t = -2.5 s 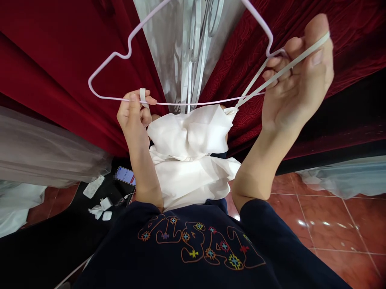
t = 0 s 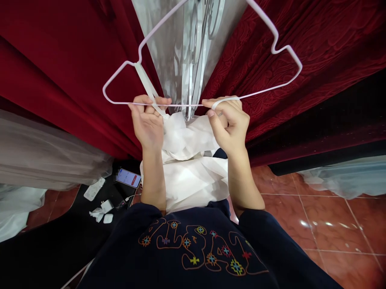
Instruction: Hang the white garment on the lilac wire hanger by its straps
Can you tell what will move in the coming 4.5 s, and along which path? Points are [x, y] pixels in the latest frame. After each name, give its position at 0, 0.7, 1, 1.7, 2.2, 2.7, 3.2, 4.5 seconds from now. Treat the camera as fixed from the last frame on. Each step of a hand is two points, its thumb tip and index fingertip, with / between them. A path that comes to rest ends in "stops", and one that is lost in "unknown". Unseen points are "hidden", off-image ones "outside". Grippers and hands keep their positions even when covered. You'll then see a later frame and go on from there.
lilac wire hanger: [203, 53] [203, 50] [201, 49] [214, 51] [206, 51] [198, 50] [196, 49] [210, 48]
left hand: [112, 102]/[147, 104] [103, 92]/[139, 108] [101, 94]/[138, 109] [125, 102]/[147, 95] [63, 101]/[123, 99] [143, 97]/[154, 100] [138, 92]/[152, 106] [122, 107]/[125, 103]
right hand: [211, 114]/[199, 107] [273, 79]/[287, 60] [262, 74]/[271, 59] [201, 113]/[197, 111] [199, 107]/[194, 109] [193, 107]/[187, 108] [227, 109]/[226, 112] [229, 98]/[220, 100]

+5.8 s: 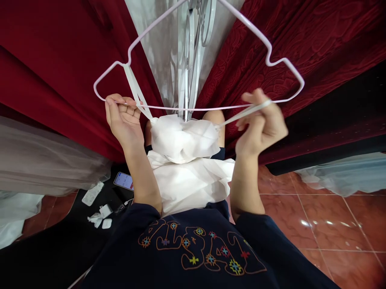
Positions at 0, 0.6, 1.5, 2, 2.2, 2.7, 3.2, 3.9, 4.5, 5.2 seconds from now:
lilac wire hanger: [199, 56] [198, 52] [203, 57] [194, 60] [199, 60] [192, 60] [187, 59] [185, 59] [188, 55] [199, 59]
white garment with straps: [188, 162] [192, 161] [187, 162] [183, 164] [180, 162] [186, 162] [189, 161] [188, 161] [191, 161] [184, 162]
left hand: [107, 95]/[120, 104] [101, 94]/[118, 105] [134, 100]/[151, 113] [111, 109]/[134, 106] [30, 84]/[72, 71] [143, 99]/[154, 119] [132, 96]/[148, 116] [135, 99]/[150, 117] [135, 98]/[150, 119] [109, 119]/[110, 107]
right hand: [249, 106]/[237, 97] [279, 66]/[287, 51] [199, 119]/[195, 110] [199, 111]/[194, 111] [201, 112]/[196, 111] [198, 114]/[194, 109] [226, 110]/[222, 115] [233, 110]/[229, 113] [311, 103]/[300, 99] [205, 107]/[205, 109]

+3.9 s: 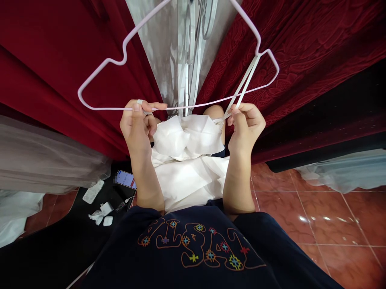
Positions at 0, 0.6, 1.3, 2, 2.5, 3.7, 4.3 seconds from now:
lilac wire hanger: [186, 53] [189, 48] [200, 53] [207, 50] [204, 46] [204, 50] [208, 52]
left hand: [134, 96]/[150, 114] [134, 95]/[150, 116] [107, 116]/[108, 105] [136, 85]/[137, 84] [94, 100]/[131, 107] [109, 94]/[136, 105] [31, 86]/[82, 75]
right hand: [235, 107]/[231, 110] [315, 99]/[304, 95] [206, 104]/[206, 106] [210, 108]/[208, 110] [255, 104]/[255, 86] [190, 118]/[186, 102] [199, 105]/[191, 104]

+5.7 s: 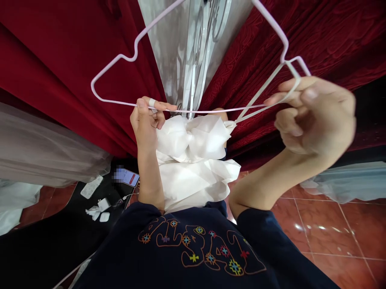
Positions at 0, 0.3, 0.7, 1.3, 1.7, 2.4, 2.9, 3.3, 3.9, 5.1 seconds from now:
lilac wire hanger: [205, 55] [201, 54] [211, 51] [222, 54] [224, 53] [212, 50] [210, 45] [209, 47] [211, 49] [209, 52]
left hand: [127, 93]/[162, 112] [130, 92]/[163, 111] [141, 91]/[171, 110] [117, 103]/[118, 96] [157, 84]/[155, 88] [96, 81]/[118, 104] [80, 83]/[110, 99] [88, 82]/[114, 100] [100, 87]/[120, 103] [150, 97]/[162, 103]
right hand: [305, 89]/[282, 88] [362, 76]/[344, 57] [220, 101]/[220, 109] [221, 104]/[219, 110] [223, 105]/[222, 110] [288, 101]/[296, 82] [285, 53]/[284, 53] [273, 49]/[271, 56] [250, 80]/[265, 75] [204, 103]/[200, 104]

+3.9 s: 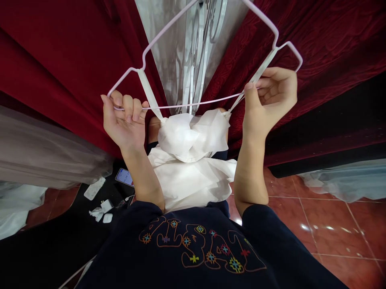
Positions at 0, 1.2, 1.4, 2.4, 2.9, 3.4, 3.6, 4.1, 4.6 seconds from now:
lilac wire hanger: [207, 51] [206, 55] [198, 54] [188, 56] [190, 56] [194, 55] [201, 55] [219, 53] [213, 56]
white garment with straps: [192, 160] [186, 161] [184, 160] [189, 160] [189, 159] [191, 162] [190, 161] stops
left hand: [101, 91]/[120, 106] [149, 100]/[161, 105] [84, 63]/[129, 68] [135, 91]/[150, 108] [129, 92]/[146, 111] [134, 93]/[147, 111] [139, 94]/[152, 113] [116, 115]/[121, 115] [157, 92]/[156, 83]
right hand: [248, 80]/[263, 75] [203, 104]/[199, 105] [202, 106]/[198, 107] unknown

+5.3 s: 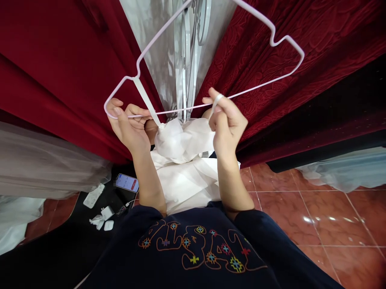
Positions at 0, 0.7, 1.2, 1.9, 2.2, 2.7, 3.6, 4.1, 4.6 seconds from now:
lilac wire hanger: [204, 55] [198, 55] [197, 56] [195, 57] [192, 59] [197, 58] [196, 58] [193, 57] [181, 55]
left hand: [114, 100]/[122, 104] [103, 97]/[110, 100] [99, 94]/[110, 98] [102, 96]/[112, 97] [100, 93]/[112, 99] [112, 92]/[117, 99] [110, 106]/[141, 109] [115, 109]/[113, 101] [125, 101]/[138, 112]

